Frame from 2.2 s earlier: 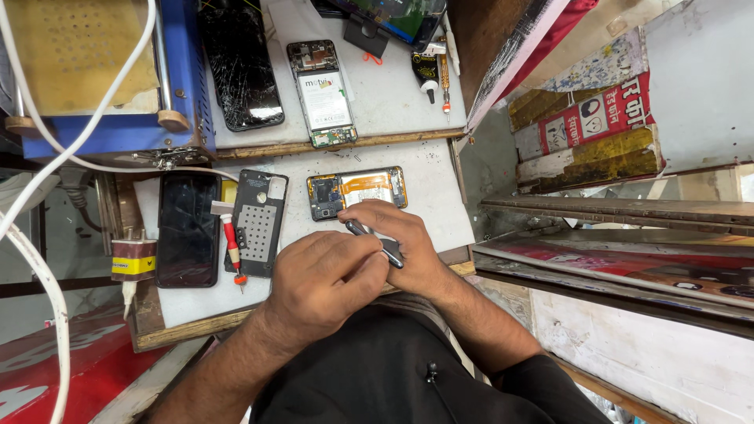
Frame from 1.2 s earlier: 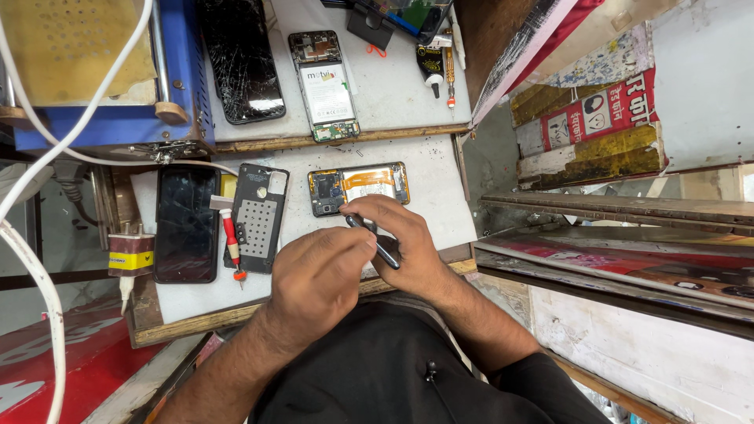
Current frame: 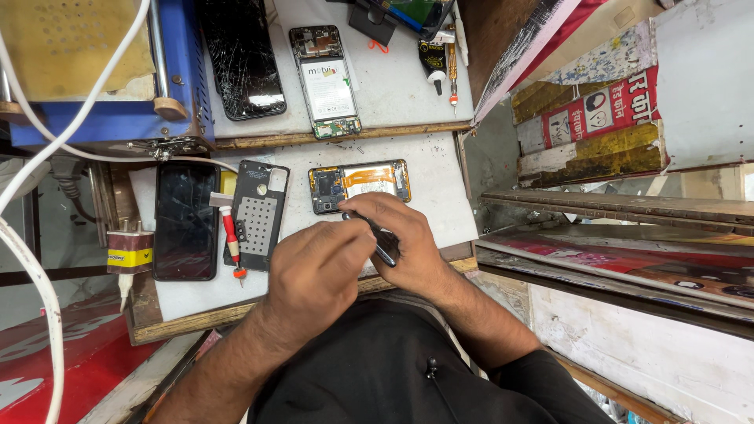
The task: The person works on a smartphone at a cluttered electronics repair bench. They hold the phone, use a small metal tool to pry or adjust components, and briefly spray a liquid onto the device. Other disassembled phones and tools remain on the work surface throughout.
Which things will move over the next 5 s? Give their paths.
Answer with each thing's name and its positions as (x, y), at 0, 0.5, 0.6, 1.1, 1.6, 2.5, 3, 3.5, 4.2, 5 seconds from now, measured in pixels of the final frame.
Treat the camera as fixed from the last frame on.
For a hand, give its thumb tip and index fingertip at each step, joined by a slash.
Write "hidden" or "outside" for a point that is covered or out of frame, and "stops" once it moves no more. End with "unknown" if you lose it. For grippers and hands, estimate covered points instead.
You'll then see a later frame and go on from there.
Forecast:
dark blue smartphone: (376, 239) (381, 235) (381, 236) (381, 238) (378, 234) (375, 233) (368, 233) (366, 246) (356, 251) (358, 255)
small thin metal pick: hidden (380, 234) (380, 234) (379, 236) hidden hidden (359, 239) (366, 254) hidden hidden
left hand: (362, 246)/(366, 236) (368, 243)/(364, 237) (367, 243)/(362, 238) (367, 241)/(360, 237) (372, 243)/(367, 235) (372, 249)/(369, 239) (347, 239)/(342, 233) (360, 257)/(352, 252) (357, 273)/(357, 264) (352, 274)/(351, 267)
right hand: (359, 239)/(342, 202) (377, 236)/(349, 198) (377, 237)/(348, 199) (376, 239)/(348, 202) (367, 232)/(354, 196) (362, 236)/(353, 199) (333, 263)/(369, 198) (367, 252)/(384, 241) (359, 252)/(369, 248) (362, 255)/(372, 252)

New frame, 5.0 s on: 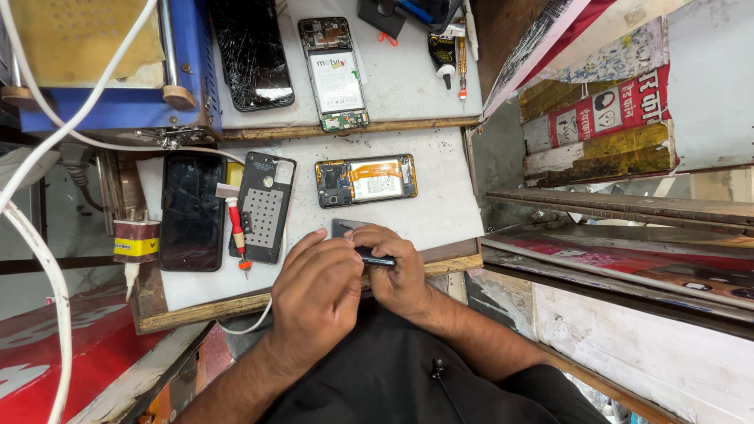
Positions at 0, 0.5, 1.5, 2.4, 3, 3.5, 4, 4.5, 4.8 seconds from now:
dark blue smartphone: (363, 250) (366, 249) (372, 243) (376, 238) (371, 239) (373, 242) (371, 240) (370, 244) (363, 236)
left hand: (357, 268)/(356, 262) (360, 257)/(356, 253) (361, 249)/(359, 242) (361, 252)/(373, 238) (358, 242)/(359, 231) (361, 245)/(364, 235) (362, 253)/(369, 241) (363, 255)/(370, 242) (350, 253)/(362, 238)
right hand: (367, 250)/(377, 247) (369, 251)/(380, 245) (372, 244)/(385, 239) (366, 240)/(378, 231) (365, 240)/(375, 231) (366, 240)/(375, 232) (366, 242)/(378, 234) (357, 241)/(371, 235) (357, 236)/(369, 230)

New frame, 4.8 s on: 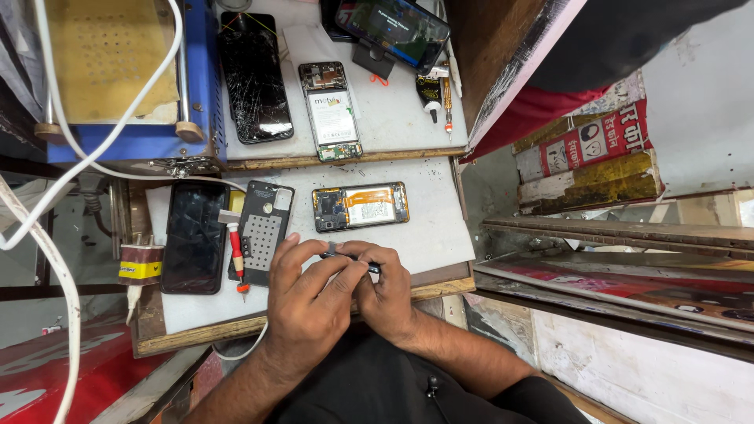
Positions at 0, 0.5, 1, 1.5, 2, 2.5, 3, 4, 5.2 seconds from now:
left hand: (346, 276)/(358, 262) (354, 268)/(360, 254) (349, 264)/(351, 254) (354, 267)/(356, 255) (362, 282)/(370, 268) (360, 276)/(356, 267) (366, 284)/(366, 277) (365, 276)/(359, 273) (367, 286)/(361, 281)
right hand: (354, 262)/(365, 255) (357, 259)/(367, 251) (358, 262)/(371, 254) (364, 269)/(377, 260) (372, 266)/(382, 262) (371, 267)/(384, 265) (372, 270)/(384, 266) (373, 266)/(384, 264) (380, 266)/(388, 268)

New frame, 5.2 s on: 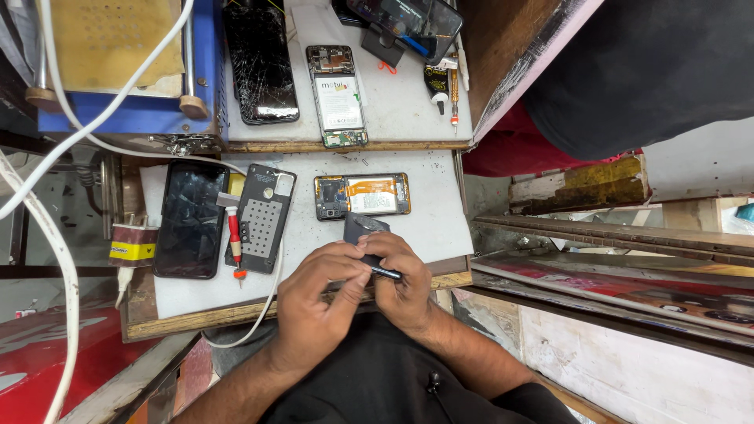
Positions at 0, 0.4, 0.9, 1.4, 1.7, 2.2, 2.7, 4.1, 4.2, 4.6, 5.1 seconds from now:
left hand: (366, 277)/(360, 271) (368, 275)/(364, 271) (366, 268)/(360, 263) (368, 273)/(364, 269) (367, 269)/(362, 266) (360, 269)/(365, 259) (351, 263)/(357, 247) (352, 264)/(352, 256) (353, 266)/(353, 258) (353, 256)/(348, 251) (362, 268)/(363, 262)
right hand: (378, 258)/(387, 259) (376, 258)/(389, 257) (376, 259)/(386, 256) (378, 259)/(388, 257) (376, 260)/(387, 257) (374, 255)/(378, 250) (370, 252)/(372, 246) (368, 251)/(376, 245) stops

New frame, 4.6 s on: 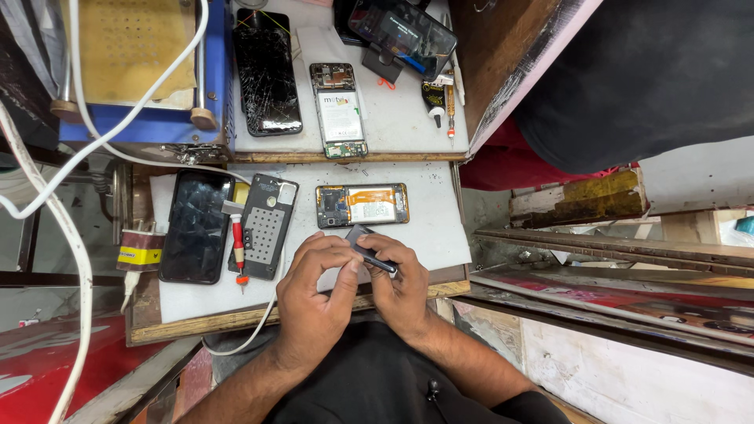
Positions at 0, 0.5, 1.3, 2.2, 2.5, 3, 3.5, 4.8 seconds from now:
dark blue smartphone: (370, 250) (369, 252) (373, 259) (374, 261) (378, 264) (372, 254) (376, 265) (373, 253)
left hand: (354, 265)/(348, 260) (362, 276)/(362, 270) (366, 278)/(366, 274) (369, 288)/(370, 284) (368, 274)/(364, 269) (379, 290)/(379, 287) (371, 282)/(366, 284) (367, 280)/(366, 278)
right hand: (370, 259)/(380, 252) (374, 263)/(381, 256) (377, 266)/(386, 262) (382, 271)/(389, 268) (380, 271)/(394, 266) (380, 270)/(391, 268) stops

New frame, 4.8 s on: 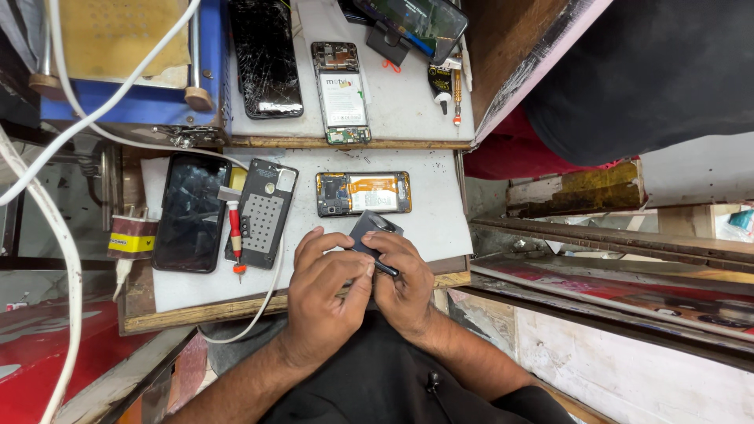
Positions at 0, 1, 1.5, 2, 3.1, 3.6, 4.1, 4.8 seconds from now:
dark blue smartphone: (372, 241) (372, 242) (375, 248) (374, 245) (385, 330) (376, 245) (379, 245) (385, 242)
small thin metal pick: hidden hidden (377, 264) (379, 262) (275, 373) (392, 280) (384, 271) (378, 252)
left hand: (367, 269)/(365, 268) (368, 274)/(371, 270) (369, 267)/(364, 268) (369, 268)/(367, 261) (266, 372)/(265, 355) (382, 289)/(365, 288) (377, 276)/(365, 273) (367, 250)/(360, 246)
right hand: (382, 260)/(387, 255) (383, 258)/(390, 253) (381, 260)/(395, 257) (384, 259)/(394, 256) (468, 407)/(448, 402) (393, 261)/(417, 262) (392, 258)/(405, 257) (394, 248)/(402, 246)

